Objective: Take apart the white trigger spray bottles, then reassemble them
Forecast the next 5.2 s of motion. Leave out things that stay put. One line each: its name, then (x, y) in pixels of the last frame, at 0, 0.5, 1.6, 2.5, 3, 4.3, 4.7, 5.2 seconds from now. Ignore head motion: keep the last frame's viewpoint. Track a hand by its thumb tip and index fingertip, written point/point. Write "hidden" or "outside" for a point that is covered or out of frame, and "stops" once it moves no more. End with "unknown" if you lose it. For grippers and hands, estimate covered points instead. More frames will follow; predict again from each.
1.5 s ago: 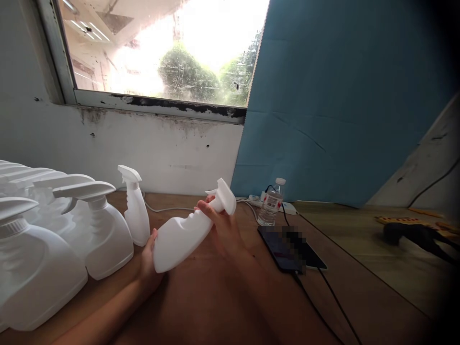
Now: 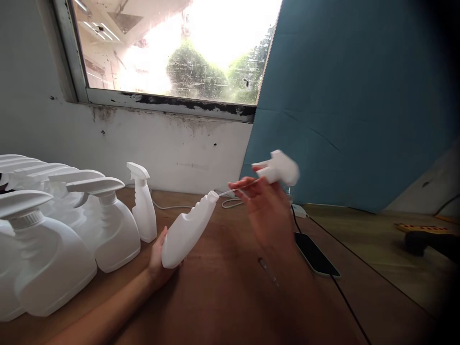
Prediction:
white plastic bottle: (186, 234) (201, 215) (203, 185) (209, 186) stops
white trigger spray head: (280, 169) hidden (218, 229) (215, 230) (215, 241) (195, 227) (194, 231) (196, 232)
thin translucent dip tube: (236, 189) hidden (219, 258) (235, 284) (246, 301) (280, 277) stops
small screwdriver: (267, 270) (267, 270) (267, 270) (267, 270) (267, 270) hidden (224, 241) (224, 245)
left hand: (172, 228)/(179, 238) (184, 217)/(193, 214) (203, 197)/(197, 191) (202, 214)/(208, 219) (212, 236)/(213, 236) (199, 223)/(198, 225) (198, 227)/(197, 227) (199, 228)/(198, 228)

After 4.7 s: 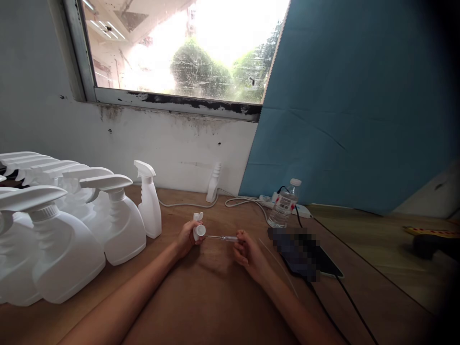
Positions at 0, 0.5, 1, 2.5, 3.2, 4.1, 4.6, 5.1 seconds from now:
white trigger spray head: (198, 228) (199, 229) (200, 229) (201, 229) (204, 228) (213, 233) (229, 257) (229, 257)
small screwdriver: (227, 239) (228, 242) (232, 246) (226, 253) (233, 244) (247, 238) (249, 239) (245, 232)
small white ring gasket: hidden hidden hidden hidden (211, 240) (229, 234) stops
left hand: (202, 224)/(201, 225) (203, 226)/(201, 225) (205, 224)/(201, 225) (205, 225)/(202, 228) (211, 226)/(206, 225) (207, 239)/(214, 232) (200, 218)/(211, 207) (172, 186)/(155, 161)
right hand: (236, 234)/(236, 239) (235, 235)/(231, 232) (227, 244)/(228, 244) (221, 254)/(216, 251) (234, 242)/(229, 244) (241, 238)/(239, 240) (248, 230)/(241, 236) (242, 231)/(238, 233)

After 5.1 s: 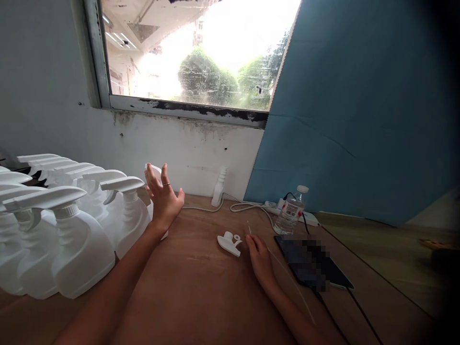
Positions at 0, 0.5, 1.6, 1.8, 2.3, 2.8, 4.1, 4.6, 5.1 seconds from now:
white plastic bottle: (160, 216) (166, 224) (195, 213) (205, 208) (213, 207) (201, 215) hidden (211, 187) (211, 187)
white trigger spray head: (155, 173) (213, 213) (243, 231) (252, 245) (261, 257) (256, 246) (272, 246) (264, 238) (215, 251)
thin translucent dip tube: hidden hidden hidden hidden hidden hidden (258, 202) (285, 196) (296, 244)
left hand: (181, 190)/(167, 165) (201, 209)/(205, 205) (212, 230)/(222, 216) (215, 225)/(231, 222) (221, 229)/(240, 227) (223, 236)/(237, 224) unknown
right hand: (249, 237)/(244, 238) (250, 244)/(252, 245) (250, 236)/(243, 241) (257, 229)/(240, 242) (245, 243)/(240, 258) (255, 232)/(244, 244) (275, 232)/(272, 236) (269, 232)/(269, 226) (229, 254)/(226, 253)

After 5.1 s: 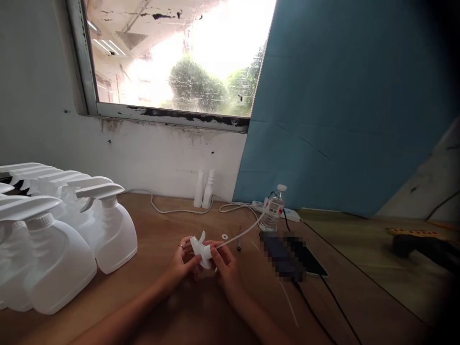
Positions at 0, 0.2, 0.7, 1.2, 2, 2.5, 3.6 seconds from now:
white trigger spray head: (201, 250) (196, 256) (190, 261) (187, 252) (182, 250) (182, 252) (185, 252)
thin translucent dip tube: (246, 231) (243, 240) (211, 314) (254, 280) (252, 284) stops
small screwdriver: (239, 241) (239, 241) (239, 241) (239, 241) (248, 240) (254, 240) (213, 261)
left hand: (201, 255)/(197, 241) (194, 246)/(193, 247) (205, 254)/(192, 255) (197, 240)/(187, 241) (187, 242)/(182, 239) (192, 242)/(183, 240) (193, 244)/(184, 242)
right hand: (212, 251)/(210, 251) (207, 257)/(206, 261) (193, 277)/(194, 290) (236, 245)/(235, 250) (245, 245)/(239, 244) (246, 239)/(249, 237) (215, 266)/(214, 264)

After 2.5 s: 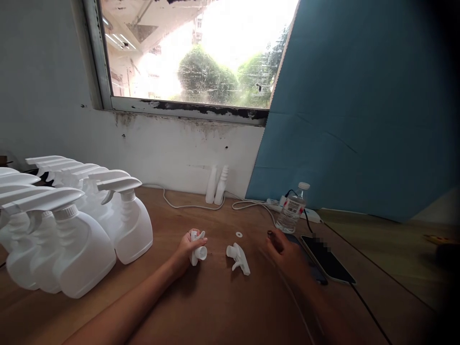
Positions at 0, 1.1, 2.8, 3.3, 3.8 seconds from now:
small screwdriver: (274, 240) (232, 260) (231, 258) (228, 262) (232, 258)
left hand: (208, 238)/(198, 236) (209, 241)/(199, 238) (206, 237)/(198, 235) (205, 238)/(205, 243) (208, 238)/(204, 241)
right hand: (265, 239)/(267, 236) (233, 265)/(233, 262) (235, 259)/(235, 261) (232, 266)/(232, 267) (235, 269)/(231, 267)

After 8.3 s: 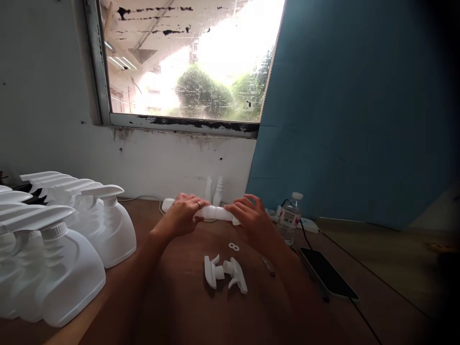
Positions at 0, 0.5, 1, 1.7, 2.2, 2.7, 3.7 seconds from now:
white plastic bottle: (183, 208) (177, 218) (197, 197) stops
white trigger spray head: (231, 215) (344, 192) (368, 193) (304, 199) (204, 272) (194, 284) (184, 270)
thin translucent dip tube: hidden (279, 166) (303, 149) (275, 144) (250, 265) (221, 340) (278, 302)
small screwdriver: (267, 265) (267, 265) (267, 265) (267, 265) (267, 265) (267, 265) (262, 256)
left hand: (201, 215)/(211, 208) (188, 210)/(187, 200) (200, 186)/(196, 185) (202, 215)/(201, 210) (206, 269)/(207, 268) (207, 264)/(197, 278) (190, 246)/(188, 264)
right hand: (230, 217)/(225, 214) (330, 189)/(332, 181) (342, 191)/(360, 181) (288, 194)/(294, 189) (211, 283)/(219, 278) (202, 307)/(196, 307) (263, 256)/(265, 260)

